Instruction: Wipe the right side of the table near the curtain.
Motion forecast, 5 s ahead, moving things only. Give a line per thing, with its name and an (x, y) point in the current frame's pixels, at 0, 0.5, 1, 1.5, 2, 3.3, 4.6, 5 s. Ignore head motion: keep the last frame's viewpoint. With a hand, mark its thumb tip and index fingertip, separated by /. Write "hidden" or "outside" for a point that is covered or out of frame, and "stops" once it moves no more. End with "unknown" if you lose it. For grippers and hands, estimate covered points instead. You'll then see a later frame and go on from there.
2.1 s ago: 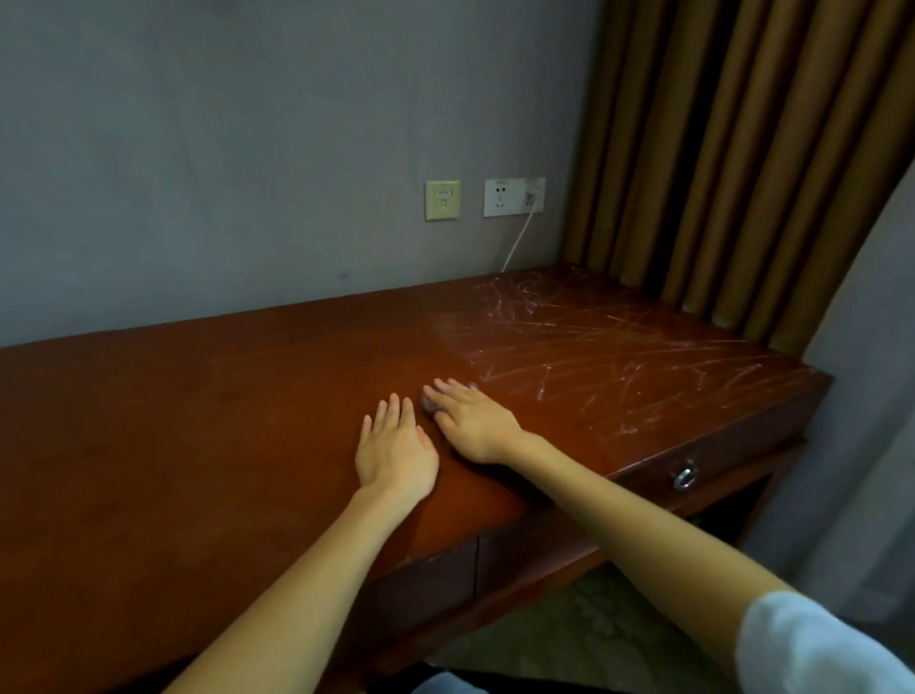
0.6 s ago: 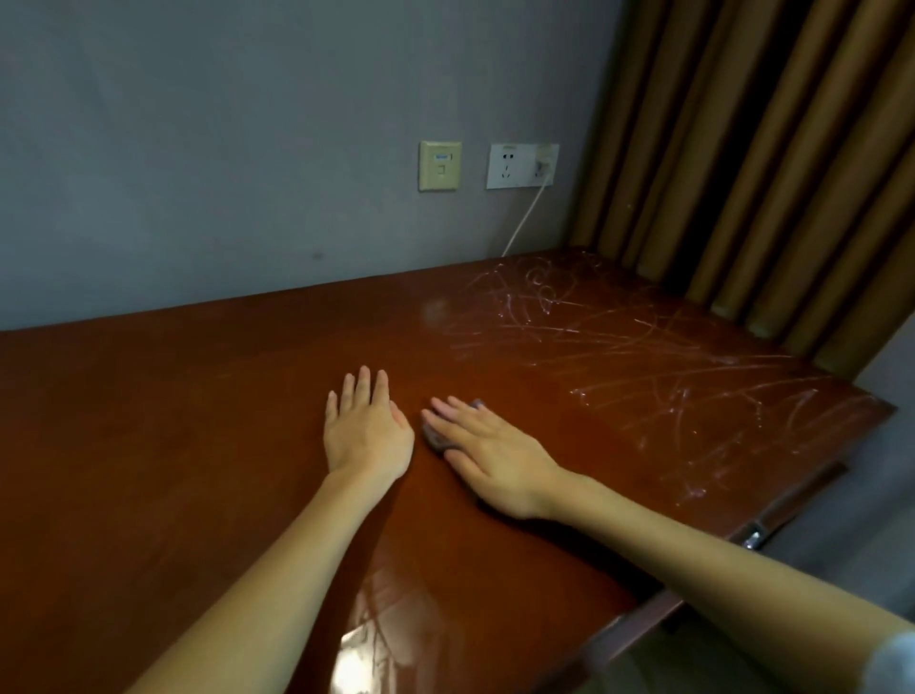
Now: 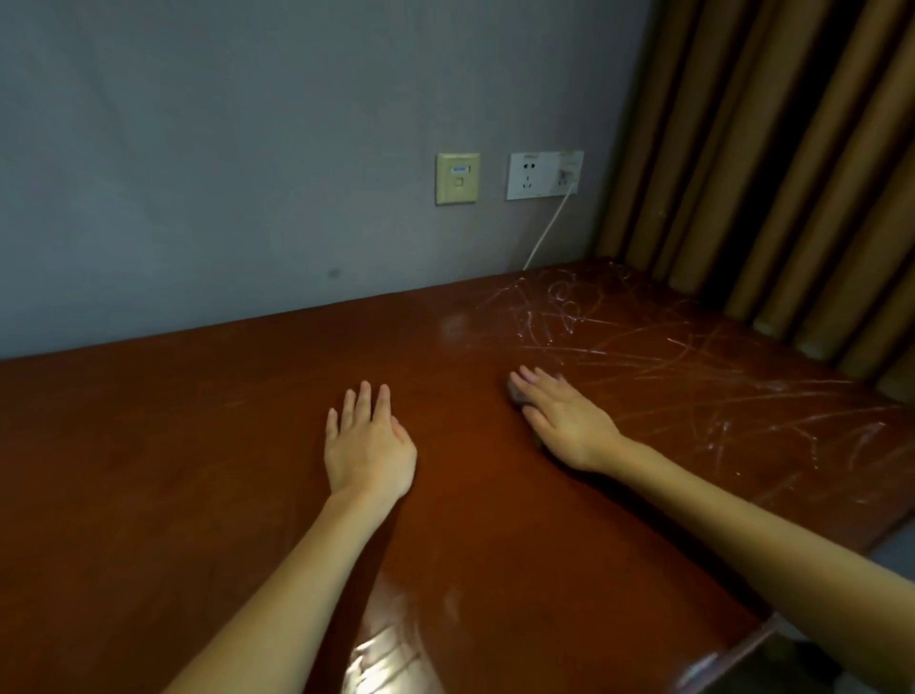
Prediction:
small gray-brown cleaning cloth: (520, 392) (398, 364) (480, 368) (395, 329) (444, 343) (394, 312) (476, 278) (491, 312)
left hand: (393, 410)/(380, 374) (393, 395)/(377, 363) (391, 380)/(375, 349) (387, 368)/(371, 339) (386, 351)/(366, 326) (394, 336)/(370, 314) (451, 328)/(426, 305) (449, 327)/(425, 305)
right hand: (521, 402)/(512, 369) (402, 369)/(390, 345) (483, 378)/(473, 346) (398, 332)/(389, 312) (447, 351)/(437, 323) (400, 315)/(387, 297) (479, 281)/(475, 270) (494, 318)/(487, 296)

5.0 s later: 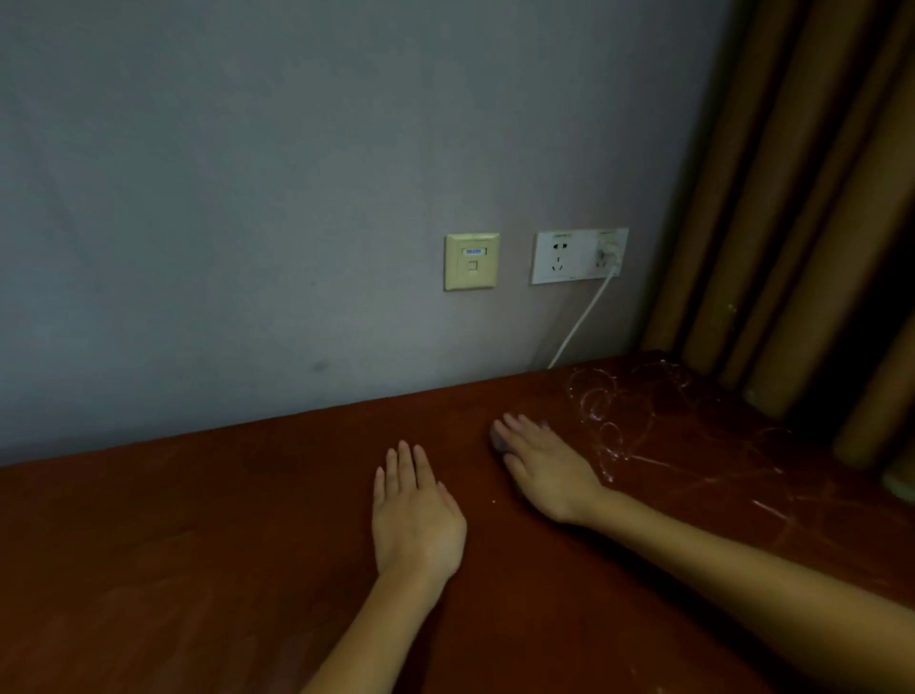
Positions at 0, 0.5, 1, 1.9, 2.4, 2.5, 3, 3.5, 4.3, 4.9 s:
small gray-brown cleaning cloth: (502, 439) (464, 407) (531, 493) (610, 545) (484, 515) (516, 502) outside (540, 601) outside outside
left hand: (438, 470)/(412, 432) (439, 472)/(413, 433) (439, 476)/(415, 440) (441, 542)/(421, 490) (440, 578)/(422, 518) (438, 587)/(420, 524) (437, 604)/(421, 539) (424, 670)/(414, 588) (424, 689)/(411, 605) outside/(651, 661)
right hand: (504, 451)/(497, 414) (466, 414)/(463, 390) (532, 508)/(525, 458) (614, 565)/(605, 508) (488, 533)/(481, 485) (517, 518)/(511, 474) outside/(670, 671) (545, 628)/(533, 560) outside outside

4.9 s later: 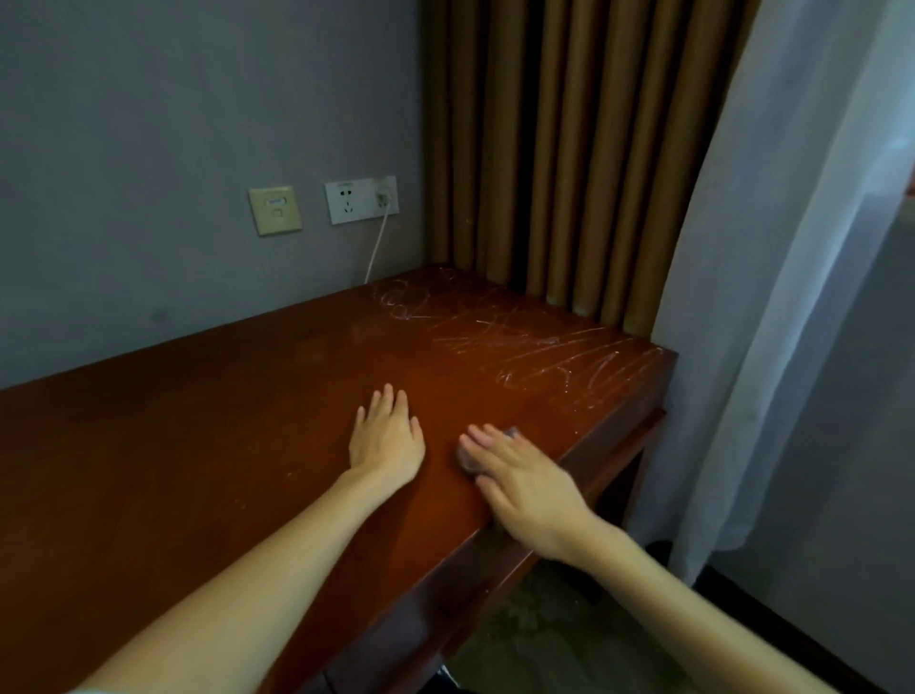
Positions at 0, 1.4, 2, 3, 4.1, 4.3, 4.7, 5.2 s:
small gray-brown cleaning cloth: (475, 456) (488, 359) (432, 392) (390, 351) (365, 315) (389, 300) (392, 319) (347, 293)
left hand: (413, 409)/(399, 379) (412, 362)/(405, 339) (405, 358)/(400, 335) (379, 346)/(368, 323) (359, 327)/(347, 306) (356, 323)/(344, 302) (357, 322)/(343, 302) (351, 318)/(332, 299)
right hand: (477, 469)/(459, 424) (492, 362)/(483, 340) (434, 394)/(420, 366) (392, 352)/(379, 331) (367, 317)/(358, 302) (390, 304)/(387, 291) (397, 318)/(385, 309) (354, 288)/(346, 287)

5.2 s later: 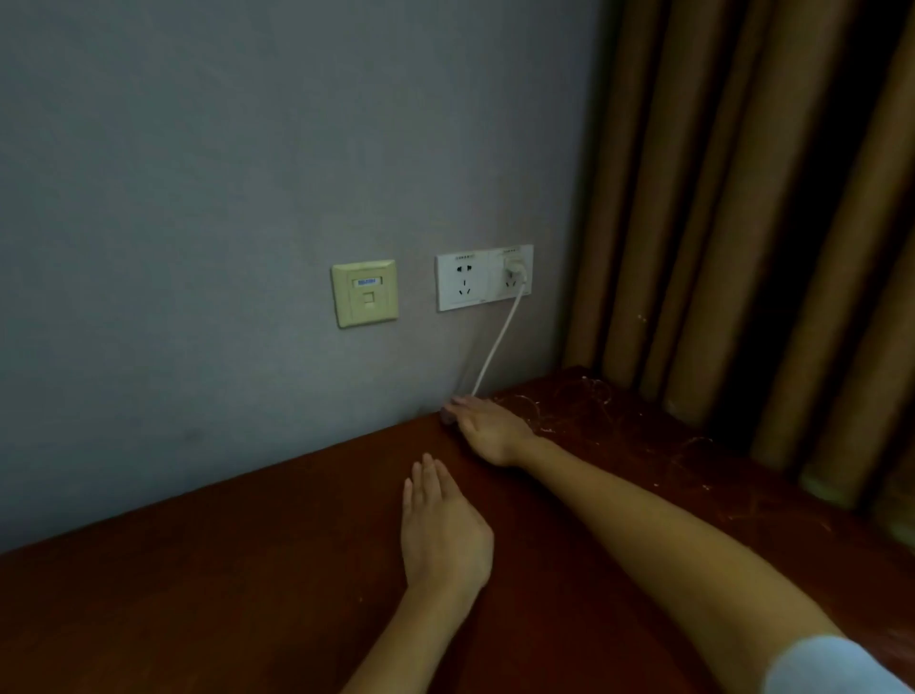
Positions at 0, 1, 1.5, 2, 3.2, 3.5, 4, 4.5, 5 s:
small gray-brown cleaning cloth: (450, 415) (490, 396) (555, 454) (511, 395) (599, 375) (607, 418) (487, 419) (704, 443) (482, 452)
left hand: (458, 488)/(431, 444) (463, 473)/(438, 434) (464, 476)/(437, 436) (462, 469)/(440, 430) (468, 459)/(442, 423) (468, 461)/(440, 426) stops
right hand: (461, 413)/(448, 403) (494, 396)/(489, 384) (563, 460)/(548, 429) (516, 397)/(507, 382) (595, 377)/(596, 367) (613, 422)/(607, 400) (497, 420)/(488, 401) (709, 449)/(707, 426) (481, 451)/(480, 429)

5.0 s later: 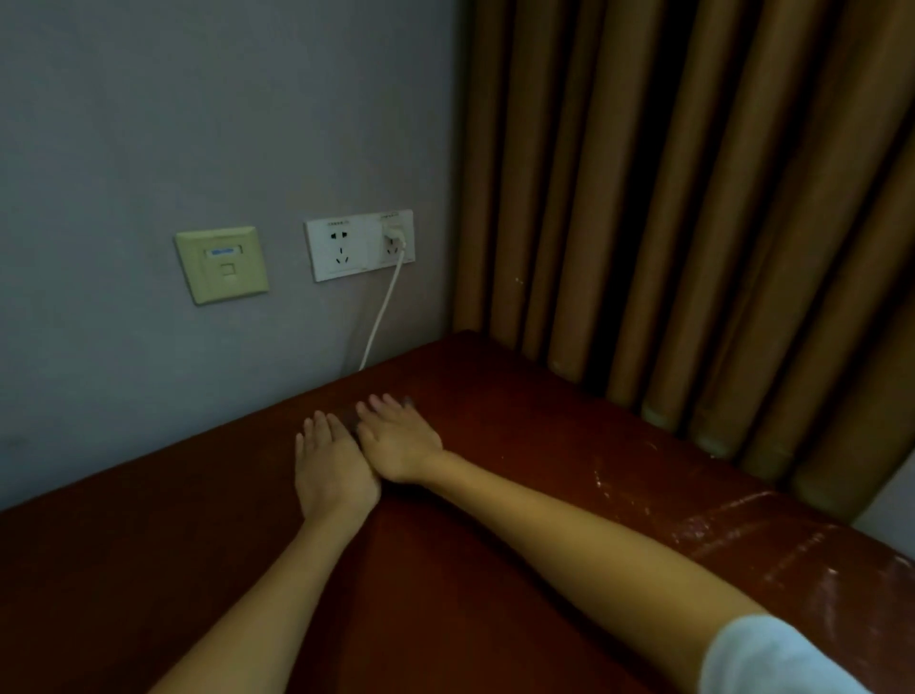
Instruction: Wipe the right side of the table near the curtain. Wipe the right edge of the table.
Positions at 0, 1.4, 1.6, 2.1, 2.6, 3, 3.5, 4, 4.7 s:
small gray-brown cleaning cloth: (367, 422) (464, 522) (584, 445) (560, 436) (703, 492) (643, 454) (779, 601) (686, 530) (800, 499)
left hand: (350, 439)/(321, 404) (354, 474)/(339, 434) (353, 474)/(340, 433) (363, 485)/(347, 443) (373, 512)/(357, 465) (374, 512)/(357, 467) (381, 525)/(367, 478) (489, 572)/(469, 509) (493, 575)/(472, 512)
right hand: (365, 421)/(365, 399) (457, 553)/(435, 500) (584, 462)/(568, 427) (518, 460)/(518, 423) (688, 519)/(666, 471) (599, 467)/(602, 434) (768, 643)/(719, 565) (647, 565)/(630, 502) (803, 509)/(799, 488)

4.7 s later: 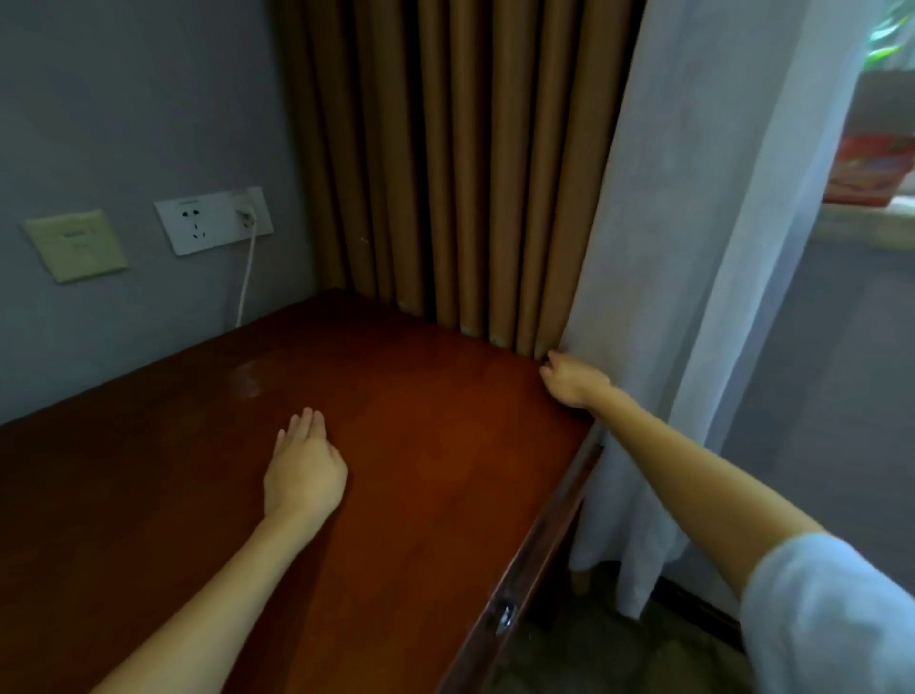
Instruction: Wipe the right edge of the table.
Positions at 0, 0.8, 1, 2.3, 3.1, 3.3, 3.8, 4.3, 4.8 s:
small gray-brown cleaning cloth: (549, 363) (538, 364) (463, 354) (504, 457) (405, 557) (368, 667) (489, 346) (303, 534) (544, 363)
left hand: (322, 434)/(310, 401) (324, 434)/(313, 399) (325, 431)/(312, 396) (326, 435)/(314, 404) (327, 438)/(317, 406) (326, 439)/(318, 407) (285, 438)/(268, 402) (170, 496)/(152, 464) (149, 483)/(128, 454)
right hand: (545, 368)/(553, 359) (532, 371)/(544, 369) (436, 365)/(447, 355) (514, 428)/(482, 425) (417, 587)/(383, 575) (387, 603)/(348, 620) (470, 358)/(469, 344) (305, 495)/(267, 489) (538, 369)/(534, 353)

